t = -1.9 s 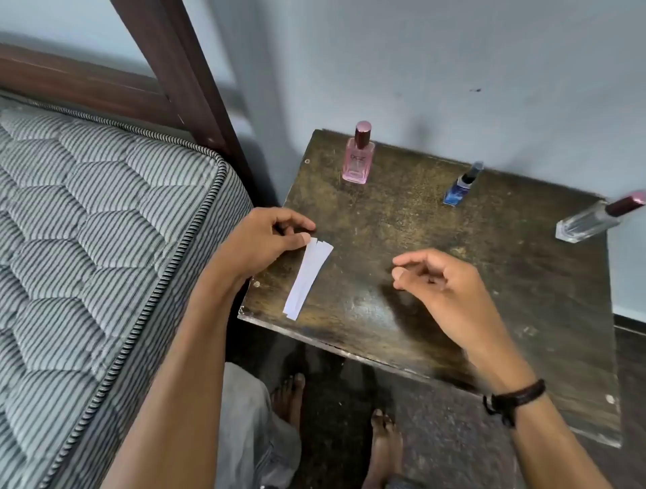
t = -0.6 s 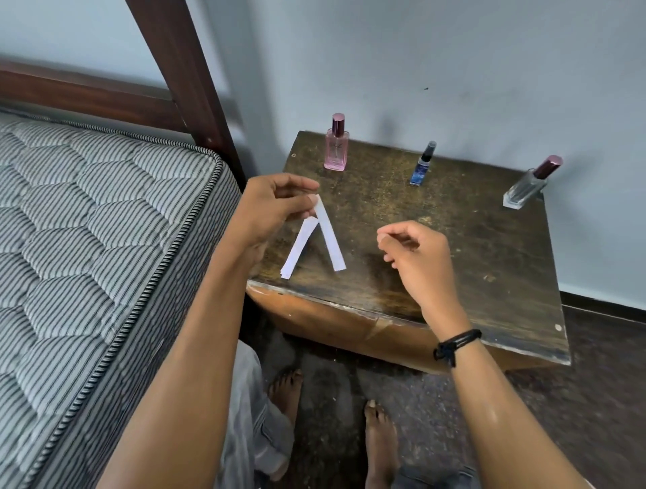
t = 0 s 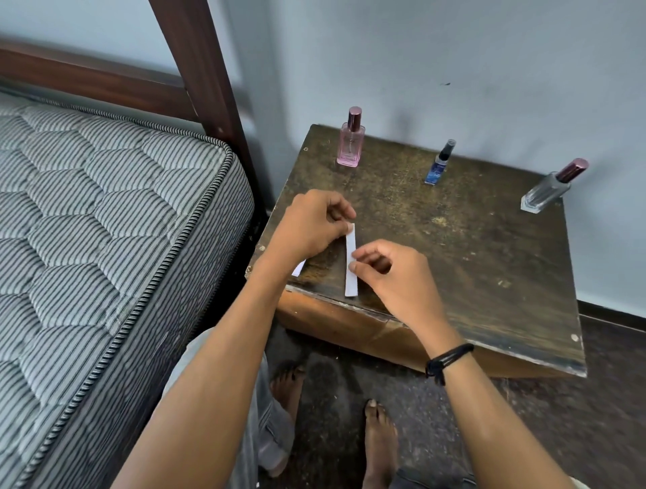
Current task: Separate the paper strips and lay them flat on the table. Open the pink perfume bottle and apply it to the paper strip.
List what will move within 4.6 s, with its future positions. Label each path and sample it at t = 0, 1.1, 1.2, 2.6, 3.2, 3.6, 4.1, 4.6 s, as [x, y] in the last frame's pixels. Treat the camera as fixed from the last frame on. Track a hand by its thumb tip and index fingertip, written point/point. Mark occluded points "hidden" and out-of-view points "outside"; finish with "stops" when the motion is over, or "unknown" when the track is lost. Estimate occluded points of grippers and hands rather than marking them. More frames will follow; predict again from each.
pink perfume bottle: [350, 145] [350, 145] [350, 145] [350, 145] [350, 145] [351, 139] [359, 146] [374, 209]
metallic pink perfume cap: [354, 118] [354, 118] [354, 118] [354, 118] [354, 118] [354, 119] [354, 112] [368, 169]
left hand: [349, 228]/[353, 221] [342, 219]/[347, 217] [344, 223]/[346, 220] [339, 203]/[341, 198] [374, 151]/[336, 116] [369, 142]/[356, 129] [366, 141]/[359, 131] [380, 206]/[381, 187]
right hand: [352, 263]/[352, 259] [386, 266]/[374, 252] [381, 267]/[370, 250] [360, 289]/[381, 215] [426, 225]/[405, 225] [421, 221]/[408, 247] [409, 226]/[402, 238] [403, 209]/[393, 218]

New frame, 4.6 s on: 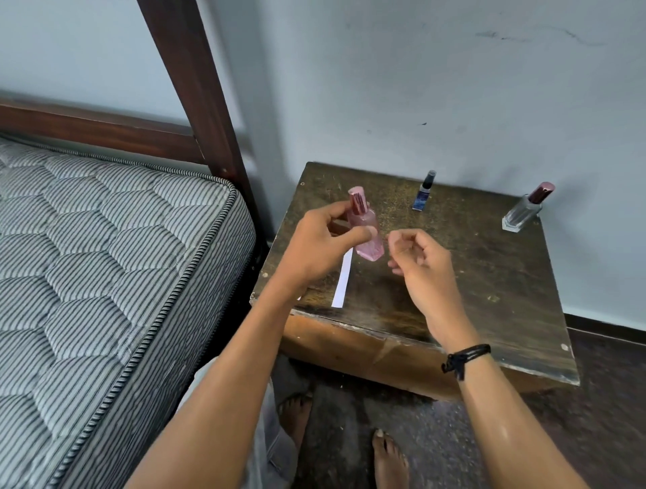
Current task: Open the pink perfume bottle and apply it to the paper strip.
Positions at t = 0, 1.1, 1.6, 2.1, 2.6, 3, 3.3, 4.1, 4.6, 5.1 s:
pink perfume bottle: [366, 234] [375, 249] [416, 228] [421, 235] [419, 241] [400, 253] [398, 254] [368, 275] [360, 285] [359, 286]
metallic pink perfume cap: [357, 200] [337, 198] [359, 225] [379, 248] stops
left hand: [371, 231]/[371, 215] [339, 202]/[341, 206] [364, 235]/[362, 225] [382, 253]/[377, 244] [351, 240]/[358, 228] [341, 274]/[349, 242] [339, 283]/[349, 244] [334, 286]/[345, 253] [334, 294]/[344, 253] [334, 294]/[343, 253]
right hand: [391, 233]/[384, 242] [375, 262]/[381, 243] [418, 241]/[420, 209] [417, 247]/[443, 190] [417, 249]/[438, 195] [404, 256]/[406, 210] [404, 252]/[402, 213] [356, 279]/[347, 248] [349, 287]/[345, 262] [349, 285]/[347, 266]

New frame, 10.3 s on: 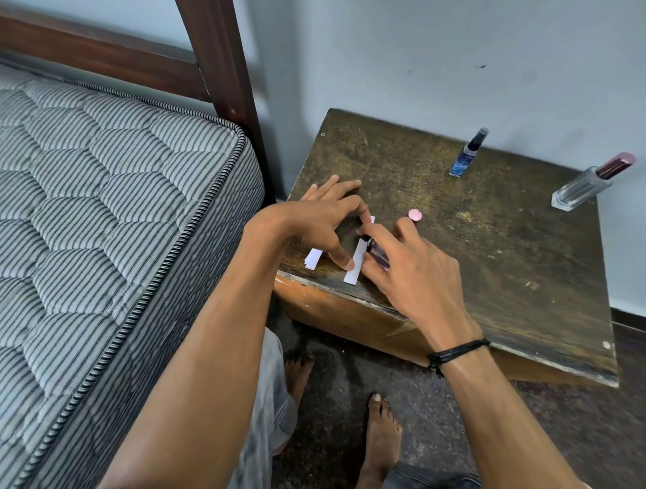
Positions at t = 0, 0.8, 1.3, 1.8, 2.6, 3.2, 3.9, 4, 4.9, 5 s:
white paper strip: [359, 251] [360, 249] [360, 248] [359, 251] [361, 261] [364, 263] [356, 242] stops
pink perfume bottle: [378, 253] [427, 241] [431, 244] [428, 246] [424, 251] [421, 251] [405, 250] [395, 254] [376, 267] [376, 267]
left hand: [350, 267]/[367, 224] [348, 262]/[365, 215] [367, 214]/[365, 209] [367, 216]/[365, 210] [362, 209]/[364, 209] [368, 234]/[364, 223] [359, 205]/[363, 203] [362, 205]/[364, 202] [366, 209]/[368, 206] [366, 210]/[367, 206]
right hand: [362, 255]/[368, 232] [416, 216]/[408, 190] [430, 210]/[411, 190] [432, 210]/[406, 192] [411, 219]/[400, 195] [421, 208]/[399, 197] [380, 247]/[383, 220] [372, 253]/[375, 224] [362, 266]/[364, 242] [362, 266]/[364, 241]

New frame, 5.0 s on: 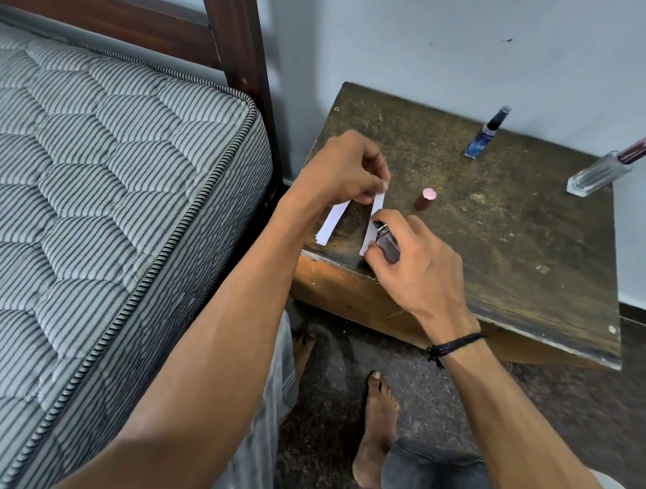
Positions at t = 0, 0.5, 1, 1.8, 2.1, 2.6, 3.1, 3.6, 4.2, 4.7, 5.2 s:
pink perfume bottle: [388, 245] [387, 244] [388, 243] [396, 237] [422, 223] [453, 204] [463, 209] [459, 214] stops
left hand: [379, 187]/[381, 184] [380, 188]/[382, 184] [381, 187]/[382, 184] [379, 188]/[380, 184] [376, 184]/[377, 180] [380, 173]/[380, 171] [380, 174]/[382, 172] [377, 175]/[381, 174] [374, 178]/[384, 171] [385, 181]/[390, 178] [429, 203]/[435, 190]
right hand: [374, 243]/[377, 219] [374, 243]/[376, 221] [374, 241]/[376, 216] [377, 236]/[382, 204] [403, 209]/[425, 183] [448, 186]/[480, 168] [459, 197]/[489, 173] [453, 205]/[481, 176] [457, 210]/[510, 166] [479, 196]/[505, 177] [546, 189]/[574, 164]

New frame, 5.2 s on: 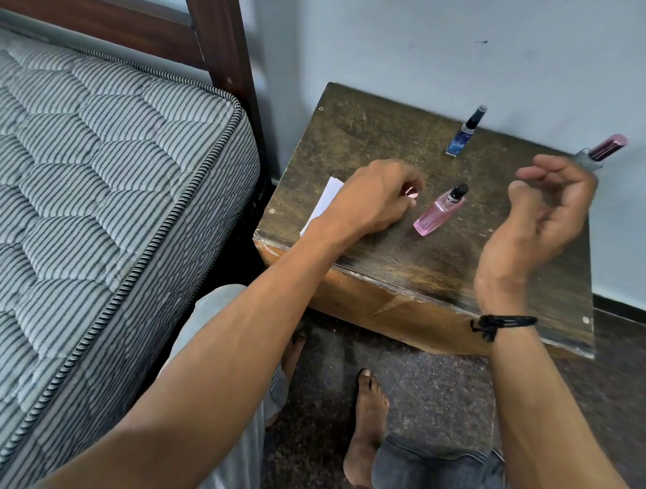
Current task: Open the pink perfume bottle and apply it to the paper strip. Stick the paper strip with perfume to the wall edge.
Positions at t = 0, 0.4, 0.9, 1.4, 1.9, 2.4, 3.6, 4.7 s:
white paper strip: [354, 216] [354, 216] [354, 216] [354, 216] [354, 216] [354, 216] [363, 210] [377, 195]
metallic pink perfume cap: [410, 192] [464, 150] [471, 188] [465, 196] stops
left hand: [411, 200]/[416, 187] [454, 153]/[455, 136] [462, 191]/[475, 175] [457, 193]/[469, 182] [459, 195]/[471, 183] [397, 163]/[407, 146] [370, 175]/[367, 175] [379, 155]/[378, 149]
right hand: [517, 184]/[541, 159] [516, 188]/[532, 167] [505, 190]/[519, 171] [505, 192]/[518, 172] [446, 243]/[452, 190] [433, 231]/[442, 197] [381, 273]/[393, 272] [383, 223]/[378, 233]

